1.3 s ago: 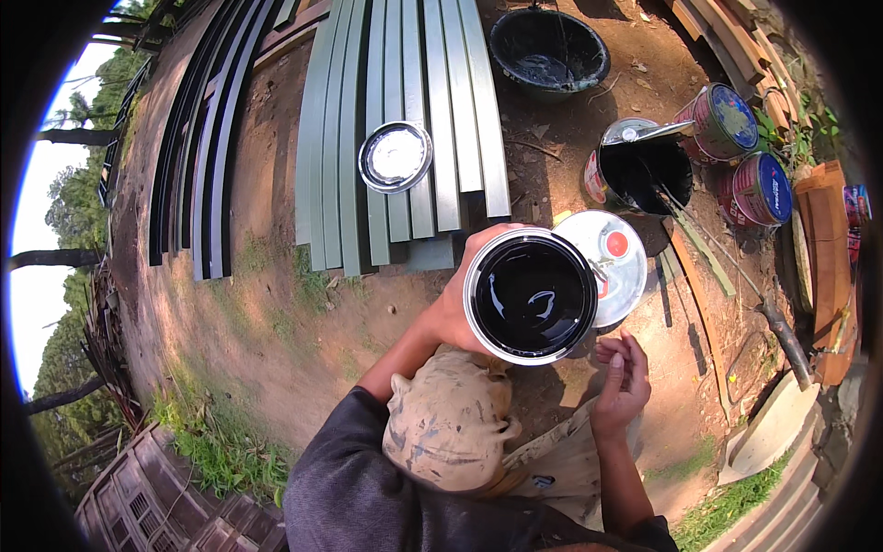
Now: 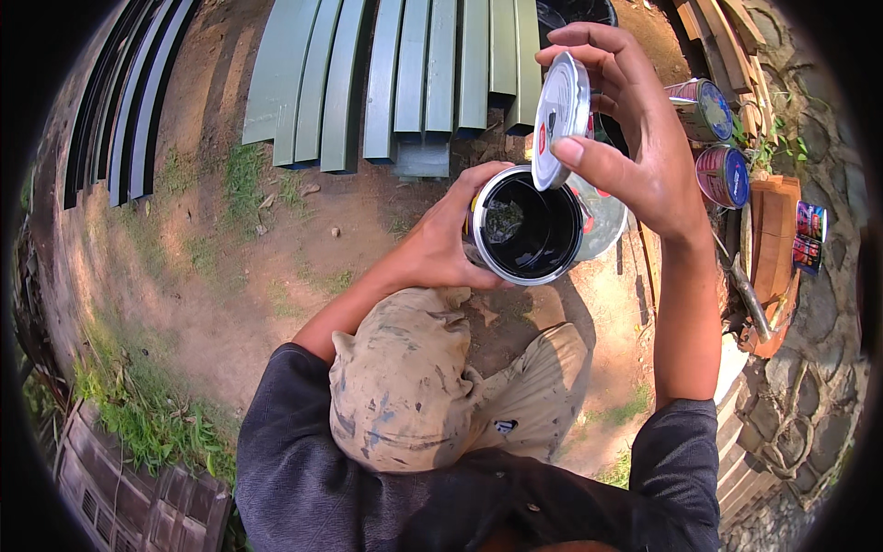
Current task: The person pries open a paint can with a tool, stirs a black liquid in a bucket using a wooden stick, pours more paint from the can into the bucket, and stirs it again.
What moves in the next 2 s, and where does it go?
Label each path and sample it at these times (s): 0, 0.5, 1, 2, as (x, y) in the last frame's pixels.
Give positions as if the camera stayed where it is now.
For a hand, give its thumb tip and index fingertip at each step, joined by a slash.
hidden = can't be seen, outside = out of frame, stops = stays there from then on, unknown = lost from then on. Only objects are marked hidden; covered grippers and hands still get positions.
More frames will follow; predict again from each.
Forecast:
small paint can: (523, 225) (528, 217) (533, 224) (562, 251)
white round paint can lid: (560, 120) (563, 224) (554, 223) (583, 251)
left hand: (510, 285)/(508, 166) (518, 276)/(524, 158) (515, 277)/(531, 163) (534, 296)/(570, 192)
right hand: (556, 149)/(563, 29) (552, 282)/(598, 235) (549, 281)/(585, 246) (640, 265)/(649, 233)

